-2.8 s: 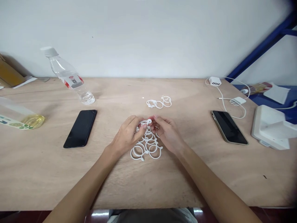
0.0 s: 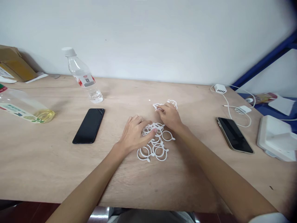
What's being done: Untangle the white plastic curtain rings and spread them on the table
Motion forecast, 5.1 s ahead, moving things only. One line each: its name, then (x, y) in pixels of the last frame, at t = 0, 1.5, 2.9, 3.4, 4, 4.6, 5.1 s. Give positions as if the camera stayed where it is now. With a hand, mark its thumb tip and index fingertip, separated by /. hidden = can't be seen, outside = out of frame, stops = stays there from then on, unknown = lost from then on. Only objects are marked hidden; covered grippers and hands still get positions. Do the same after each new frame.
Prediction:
white plastic curtain ring: (158, 107) (158, 117) (155, 125) (154, 127) hidden hidden hidden
white plastic curtain ring: hidden (161, 113) (161, 113) (161, 113) (162, 111) (154, 122) (151, 122)
left hand: (155, 128)/(152, 124) (157, 130)/(152, 111) (157, 125)/(157, 129) (157, 127)/(154, 131) (158, 133)/(153, 120) (159, 127)/(158, 122) (159, 126)/(156, 126)
right hand: (159, 109)/(155, 107) (166, 121)/(167, 117) (163, 118)/(158, 120) (167, 116)/(165, 118) (166, 113)/(166, 117) (162, 118)/(162, 128) (162, 121)/(156, 122)

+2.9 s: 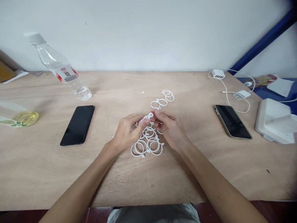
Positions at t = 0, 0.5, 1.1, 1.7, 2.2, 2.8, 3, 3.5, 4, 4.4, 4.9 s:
white plastic curtain ring: (155, 105) (155, 105) (156, 103) (146, 116) (142, 116) (141, 118) hidden hidden hidden hidden hidden
white plastic curtain ring: (163, 102) (163, 102) (163, 102) (163, 102) (163, 102) (160, 106) (157, 104) (138, 112) (143, 118) (146, 118) hidden
left hand: (149, 119)/(150, 123) (150, 121)/(147, 125) (151, 127)/(146, 114) (151, 121)/(150, 115) (151, 120)/(148, 120) (146, 122)/(145, 118) (142, 126)/(143, 113) (147, 121)/(141, 104) (150, 121)/(150, 116) (150, 123)/(149, 117) (144, 124)/(143, 113)
right hand: (154, 111)/(150, 113) (160, 108)/(159, 111) (160, 104)/(160, 109) (154, 111)/(155, 122) (154, 114)/(149, 115) (157, 112)/(155, 109) (158, 111)/(156, 107) (144, 110)/(147, 116) (154, 108)/(152, 110) (154, 109)/(152, 113) (168, 101)/(166, 102)

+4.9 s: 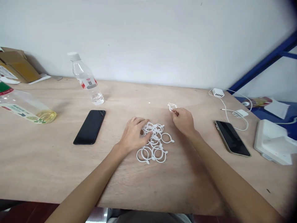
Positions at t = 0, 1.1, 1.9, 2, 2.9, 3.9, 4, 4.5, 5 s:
white plastic curtain ring: (174, 110) (156, 129) (154, 124) (154, 124) (150, 126) hidden hidden hidden hidden
white plastic curtain ring: (173, 107) (173, 107) (173, 107) (173, 107) (173, 107) (154, 125) (155, 126) (157, 126) (155, 129)
left hand: (151, 131)/(150, 121) (158, 127)/(156, 131) (156, 121)/(157, 123) (155, 122)/(156, 123) (154, 127)/(153, 122) (153, 119)/(152, 124) (155, 122)/(154, 126) (156, 125)/(155, 122) (154, 128)/(155, 133)
right hand: (173, 113)/(170, 113) (161, 123)/(159, 123) (165, 123)/(160, 120) (164, 122)/(159, 122) (172, 112)/(171, 109) (159, 124)/(156, 126) (160, 123)/(157, 127) (164, 121)/(158, 124) (163, 123)/(157, 128)

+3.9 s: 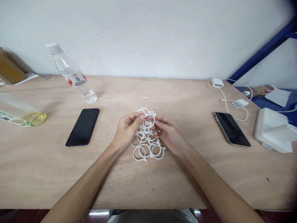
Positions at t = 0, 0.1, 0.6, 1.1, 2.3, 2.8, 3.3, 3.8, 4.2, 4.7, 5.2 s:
pile of white plastic curtain rings: (149, 142) (149, 142) (149, 142) (149, 142) (148, 135) (149, 129) stops
left hand: (147, 115)/(147, 120) (149, 118)/(149, 122) (151, 121)/(151, 118) (149, 124)/(151, 130) (120, 156)/(122, 146) (88, 133)/(82, 126) (97, 123)/(77, 114) (95, 120)/(81, 113) (110, 148)/(103, 130) (115, 165)/(113, 144) (109, 153)/(99, 135)
right hand: (154, 120)/(151, 122) (155, 119)/(152, 123) (159, 116)/(154, 120) (157, 119)/(153, 125) (149, 125)/(145, 122) (160, 125)/(156, 122) (168, 120)/(165, 118) (174, 120)/(172, 117) (183, 143)/(180, 134) (181, 162)/(181, 141) (181, 162)/(181, 142)

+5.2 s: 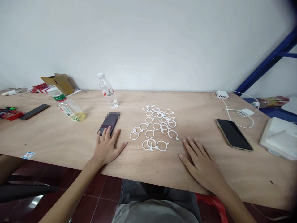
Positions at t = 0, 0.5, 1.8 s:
left hand: (125, 142)/(119, 130) (126, 142)/(119, 129) (110, 124)/(104, 118)

